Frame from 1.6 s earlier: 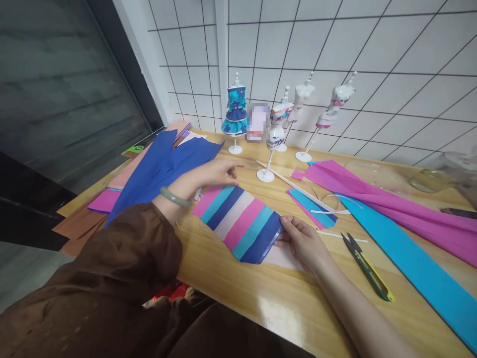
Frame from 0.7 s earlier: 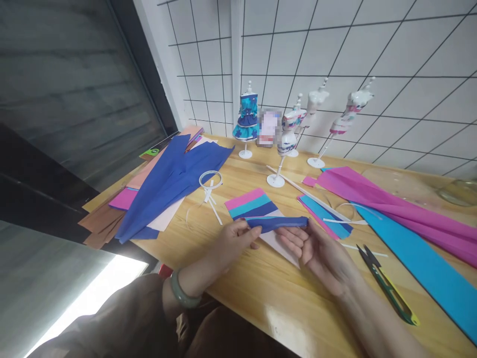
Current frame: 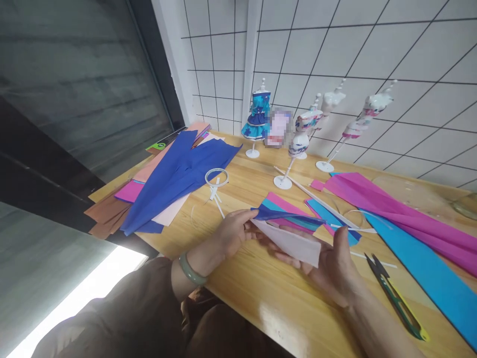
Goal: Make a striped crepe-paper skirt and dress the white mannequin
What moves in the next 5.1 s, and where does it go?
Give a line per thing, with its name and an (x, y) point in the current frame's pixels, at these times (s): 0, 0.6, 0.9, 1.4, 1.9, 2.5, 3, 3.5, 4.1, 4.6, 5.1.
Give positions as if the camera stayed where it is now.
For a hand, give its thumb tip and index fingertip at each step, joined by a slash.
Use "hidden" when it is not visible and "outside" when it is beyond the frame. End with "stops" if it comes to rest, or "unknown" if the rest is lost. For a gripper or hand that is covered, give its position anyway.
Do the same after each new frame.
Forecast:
striped crepe-paper sheet: (287, 213) (288, 215) (289, 219) (279, 219) (270, 164) (250, 176) (253, 204) (252, 202) (254, 208) (253, 212) (252, 212)
pale pink crepe-paper strip: (291, 244) (282, 252) (281, 266) (279, 269) (302, 296) (308, 304) (298, 291) (291, 264) (296, 266) (296, 295) (287, 278)
left hand: (261, 212)/(264, 217) (279, 216)/(277, 214) (278, 212)/(275, 212) (259, 228)/(261, 233) (259, 137)/(267, 137) (252, 211)/(255, 212) (251, 232)/(255, 234) (239, 221)/(242, 223) (245, 235)/(244, 230) (237, 241)/(231, 232) (233, 243)/(227, 221)
right hand: (342, 226)/(281, 229) (282, 248)/(280, 249) (278, 259)/(276, 257) (282, 271)/(273, 259) (300, 290)/(289, 279) (311, 297)/(301, 287) (300, 282)/(290, 273) (289, 241)/(278, 231) (293, 247)/(290, 257) (286, 258)/(276, 243) (283, 257)/(275, 243)

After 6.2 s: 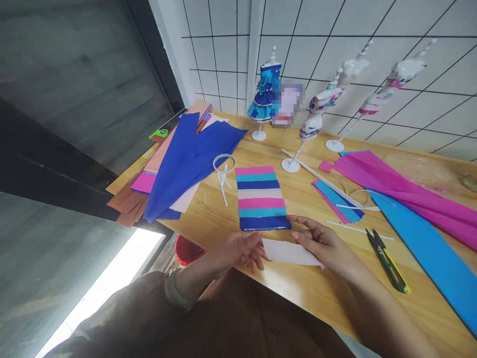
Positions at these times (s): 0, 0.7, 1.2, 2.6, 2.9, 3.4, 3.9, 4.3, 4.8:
pale pink crepe-paper strip: (291, 253) (272, 248) (267, 245) (275, 247) (271, 242) (269, 236) stops
left hand: (258, 232)/(269, 251) (256, 248)/(251, 252) (241, 241)/(239, 248) (250, 245)/(258, 238) (247, 239)/(250, 222) (246, 232)/(249, 216) stops
right hand: (290, 233)/(285, 218) (300, 245)/(297, 232) (292, 245)/(291, 246) (300, 246)/(299, 251) (294, 238)/(293, 243) (293, 232)/(292, 238) stops

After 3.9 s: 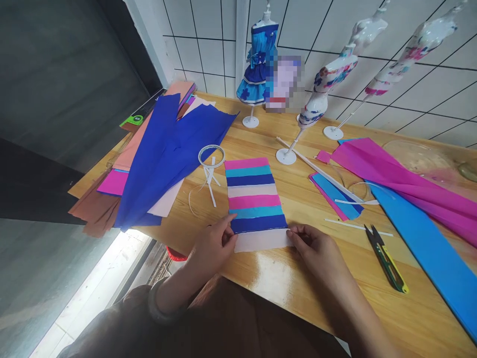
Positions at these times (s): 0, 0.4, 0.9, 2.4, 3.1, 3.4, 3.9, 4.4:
left hand: (234, 236)/(237, 215) (235, 236)/(237, 215) (235, 234)/(238, 216) (235, 235)/(239, 216) (233, 235)/(239, 214) (229, 231)/(235, 212) (225, 230)/(231, 215) (234, 240)/(239, 230)
right hand: (289, 234)/(286, 237) (287, 231)/(285, 236) (287, 230)/(286, 237) (275, 241)/(272, 238) (252, 250)/(241, 235) (255, 249)/(241, 234) (253, 249)/(235, 234) (279, 259)/(269, 243)

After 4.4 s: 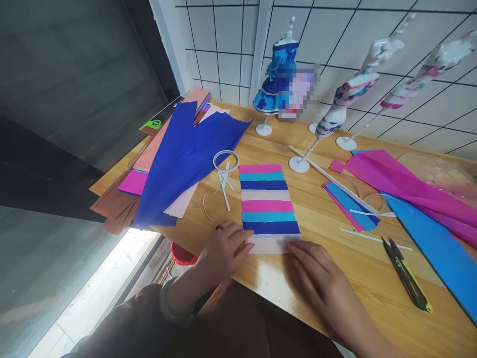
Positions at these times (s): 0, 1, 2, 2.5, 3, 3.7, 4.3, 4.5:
striped crepe-paper sheet: (267, 204) (265, 222) (279, 211) (295, 209) (299, 233) (278, 238) (279, 238) (282, 242)
pale pink crepe-paper strip: (271, 245) (271, 262) (295, 260) (349, 264) (359, 277) (326, 274) stops
black and yellow thread snips: (406, 274) (406, 274) (406, 274) (406, 274) (405, 269) (402, 261) (421, 270) (427, 286)
thin white tape backing strip: (375, 240) (375, 240) (375, 240) (375, 240) (375, 240) (375, 240) (417, 237) (390, 235)
left hand: (250, 243)/(255, 234) (265, 196)/(266, 184) (327, 172)/(316, 165) (316, 152)/(305, 151) (297, 193)/(290, 190) (284, 205)/(277, 200) (290, 203)/(284, 184) (328, 224)/(318, 205)
right hand: (296, 266)/(286, 249) (321, 280)/(310, 265) (321, 247)/(313, 215) (388, 252)/(358, 218) (387, 256)/(367, 230) (404, 271)/(390, 253) (428, 262)/(405, 250) (424, 259)/(385, 241)

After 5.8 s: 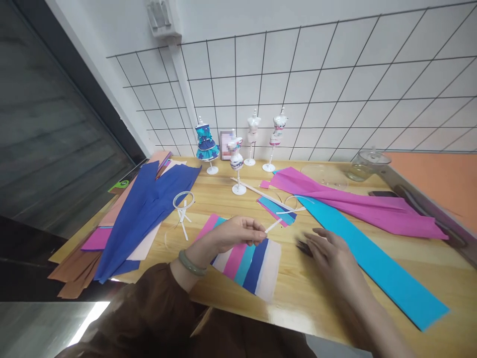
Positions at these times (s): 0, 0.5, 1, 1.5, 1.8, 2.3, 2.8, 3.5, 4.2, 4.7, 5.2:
pale pink crepe-paper strip: (268, 271) (268, 271) (268, 271) (268, 271) (268, 271) (268, 271) (268, 276) (264, 275) (260, 276) stops
black and yellow thread snips: (308, 249) hidden hidden hidden hidden (327, 262) (327, 262) (312, 253) (268, 240) (264, 242) (261, 242)
thin white tape backing strip: (274, 225) (263, 239) (235, 202) (232, 201) (233, 202) (238, 202) stops
left hand: (268, 237)/(264, 237) (254, 241)/(248, 243) (232, 202)/(222, 206) (232, 200)/(222, 200) (233, 200)/(221, 199) (212, 194)/(205, 190) (211, 224)/(208, 225) (226, 223)/(219, 223) (254, 237)/(256, 243) (259, 242)/(263, 246) (259, 245)/(265, 247)
right hand: (311, 244)/(305, 238) (274, 242)/(269, 248) (244, 203)/(254, 212) (241, 204)/(243, 203) (242, 204)/(244, 203) (253, 199)/(266, 206) (272, 244)/(273, 239) (322, 270)/(312, 256) (269, 244)/(261, 232) (268, 250)/(256, 234) (267, 249)/(254, 238)

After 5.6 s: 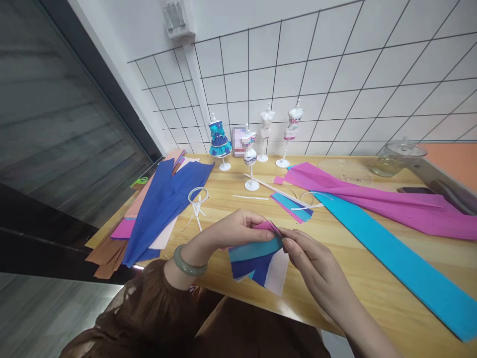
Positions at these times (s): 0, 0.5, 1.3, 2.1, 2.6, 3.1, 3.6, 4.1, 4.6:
striped crepe-paper sheet: (257, 258) (257, 258) (260, 262) (255, 250) (239, 233) (222, 226) (246, 240) (253, 250) (255, 251)
pale pink crepe-paper strip: (277, 271) (277, 273) (276, 279) (278, 266) (266, 249) (246, 247) (286, 265) (291, 269) (293, 268)
black and yellow thread snips: (279, 233) (280, 234) (279, 233) (317, 229) (327, 237) (347, 248) stops
left hand: (277, 237)/(280, 241) (277, 239)/(273, 247) (281, 246)/(282, 253) (269, 224)/(267, 235) (237, 201)/(239, 207) (220, 196)/(223, 202) (226, 202)/(227, 205) (234, 218)/(232, 222) (236, 224)/(234, 221)
right hand: (285, 243)/(270, 231) (285, 241)/(272, 234) (284, 242)/(271, 230) (313, 232)/(314, 223) (325, 240)/(326, 228) (250, 224)/(243, 212) (277, 228)/(272, 234) (272, 231)/(286, 240) (274, 226)/(287, 240)

